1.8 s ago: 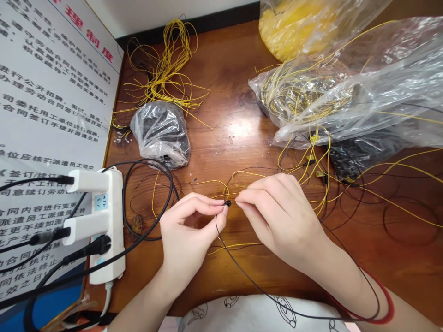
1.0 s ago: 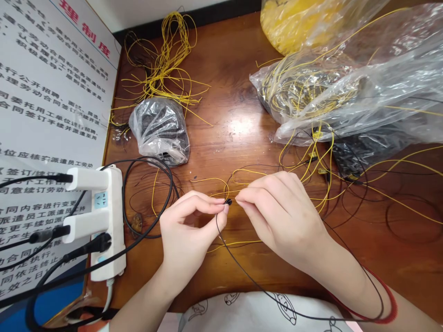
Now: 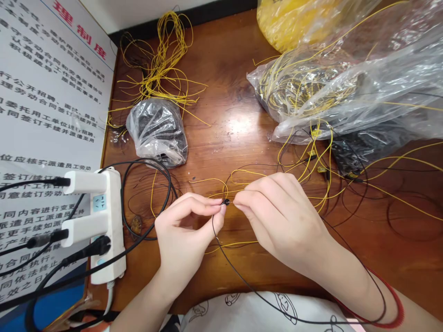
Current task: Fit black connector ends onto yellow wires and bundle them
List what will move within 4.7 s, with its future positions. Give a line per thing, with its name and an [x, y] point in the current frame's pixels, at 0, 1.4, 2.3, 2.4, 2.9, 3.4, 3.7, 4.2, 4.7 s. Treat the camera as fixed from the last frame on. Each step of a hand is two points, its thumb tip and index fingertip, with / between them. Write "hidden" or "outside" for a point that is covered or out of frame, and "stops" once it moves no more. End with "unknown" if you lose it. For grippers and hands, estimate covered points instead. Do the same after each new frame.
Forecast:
left hand: [222, 207]/[224, 214] [223, 206]/[225, 214] [225, 208]/[227, 215] [225, 207]/[227, 216] [227, 211]/[231, 221] [228, 211]/[229, 212] stops
right hand: [240, 202]/[237, 206] [242, 199]/[239, 207] [239, 205]/[235, 211] [237, 205]/[235, 211] [240, 204]/[235, 209] [240, 209]/[231, 208] [248, 203]/[227, 197] [247, 203]/[240, 212] [245, 207]/[240, 214]

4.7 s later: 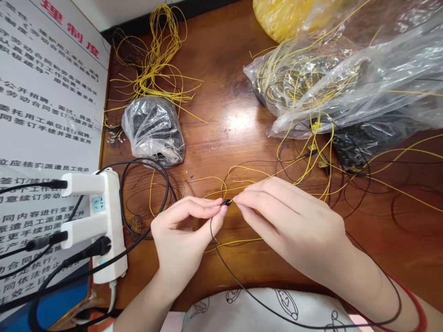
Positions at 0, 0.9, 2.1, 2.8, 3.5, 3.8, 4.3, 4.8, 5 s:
small black connector with black lead: [227, 202] [226, 203] [228, 202] [226, 204] [229, 212] [228, 213] hidden hidden hidden
left hand: [224, 209]/[225, 214] [223, 210]/[226, 216] [229, 203]/[234, 199] [226, 205]/[229, 209] [229, 209]/[234, 213] [229, 208]/[233, 213] [228, 206]/[230, 212] [229, 207]/[232, 215] [230, 208]/[235, 209]
right hand: [242, 205]/[238, 212] [239, 205]/[237, 217] [234, 198]/[230, 203] [239, 202]/[221, 206] [235, 200]/[232, 208] [236, 204]/[231, 213] [239, 207]/[225, 215] [237, 205]/[228, 212] [239, 202]/[234, 212]

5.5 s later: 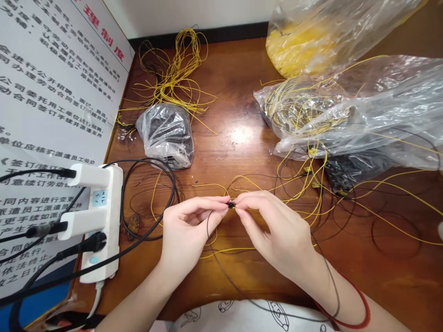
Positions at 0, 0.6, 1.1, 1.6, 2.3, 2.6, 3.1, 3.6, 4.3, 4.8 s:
right hand: [240, 208]/[236, 213] [237, 208]/[233, 213] [234, 209]/[233, 217] [241, 209]/[229, 205] [237, 209]/[237, 218] [237, 210]/[237, 222] [240, 210]/[238, 223] [240, 208]/[238, 221] [240, 211]/[234, 214] [235, 210]/[238, 215]

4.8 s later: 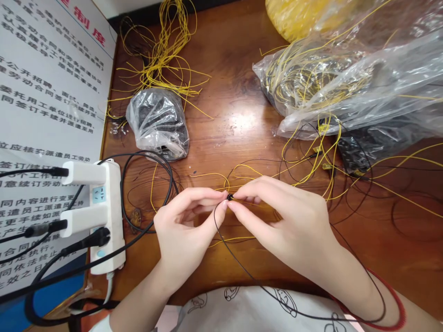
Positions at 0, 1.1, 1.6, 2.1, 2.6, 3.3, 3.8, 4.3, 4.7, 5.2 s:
left hand: [229, 203]/[226, 198] [222, 200]/[217, 195] [230, 202]/[224, 199] [229, 198]/[220, 194] [228, 202]/[225, 200] [232, 205]/[227, 200] [226, 200]/[217, 192] [227, 203]/[220, 195] [231, 202]/[225, 197] [227, 199]/[219, 194]
right hand: [235, 199]/[237, 204] [239, 199]/[234, 208] [243, 195]/[237, 211] [241, 197]/[237, 211] [241, 196]/[240, 207] [243, 196]/[244, 208] [240, 201]/[236, 206] [241, 195]/[238, 206] stops

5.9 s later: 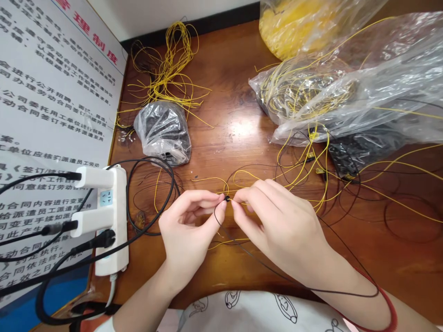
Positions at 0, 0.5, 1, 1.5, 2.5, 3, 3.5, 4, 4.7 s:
small black connector with black lead: [227, 198] [229, 200] [231, 201] [229, 200] [236, 205] [230, 200] [231, 203] [233, 209] [235, 217]
thin yellow wire: [240, 171] [241, 171] [244, 171] [246, 171] [248, 173] [242, 174] [237, 193] [238, 172] [248, 169]
left hand: [225, 203]/[219, 199] [227, 206]/[224, 201] [231, 205]/[222, 201] [227, 203]/[219, 201] [236, 209]/[233, 201] [229, 203]/[219, 194] [229, 199]/[231, 193] [234, 201]/[235, 200] [238, 204]/[236, 212]
right hand: [236, 199]/[241, 211] [237, 199]/[241, 213] [241, 198]/[243, 212] [237, 199]/[241, 211] [242, 204]/[246, 215] [238, 205]/[236, 211] [242, 197]/[243, 204] [241, 201]/[234, 209] [248, 197]/[241, 203]

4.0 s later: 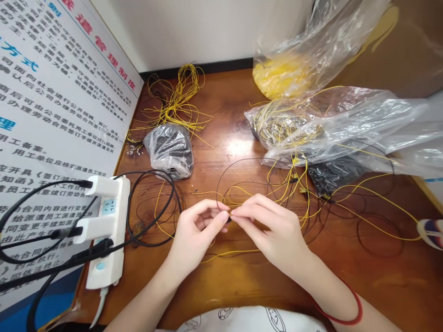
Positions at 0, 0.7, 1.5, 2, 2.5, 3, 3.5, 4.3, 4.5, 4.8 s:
thin yellow wire: [235, 188] [243, 185] [246, 184] [241, 189] [245, 186] [245, 188] [240, 188] stops
left hand: [230, 213]/[231, 212] [233, 216]/[232, 223] [232, 215]/[229, 224] [234, 217]/[234, 218] [233, 216]/[231, 222] [232, 214]/[228, 218] [233, 209]/[233, 216] [231, 217]/[230, 223] stops
right hand: [236, 213]/[230, 219] [242, 210]/[236, 215] [249, 201]/[247, 209] [243, 214]/[236, 221] [246, 208]/[240, 215] [244, 206]/[244, 214] [242, 211]/[238, 220] [237, 216]/[233, 221] stops

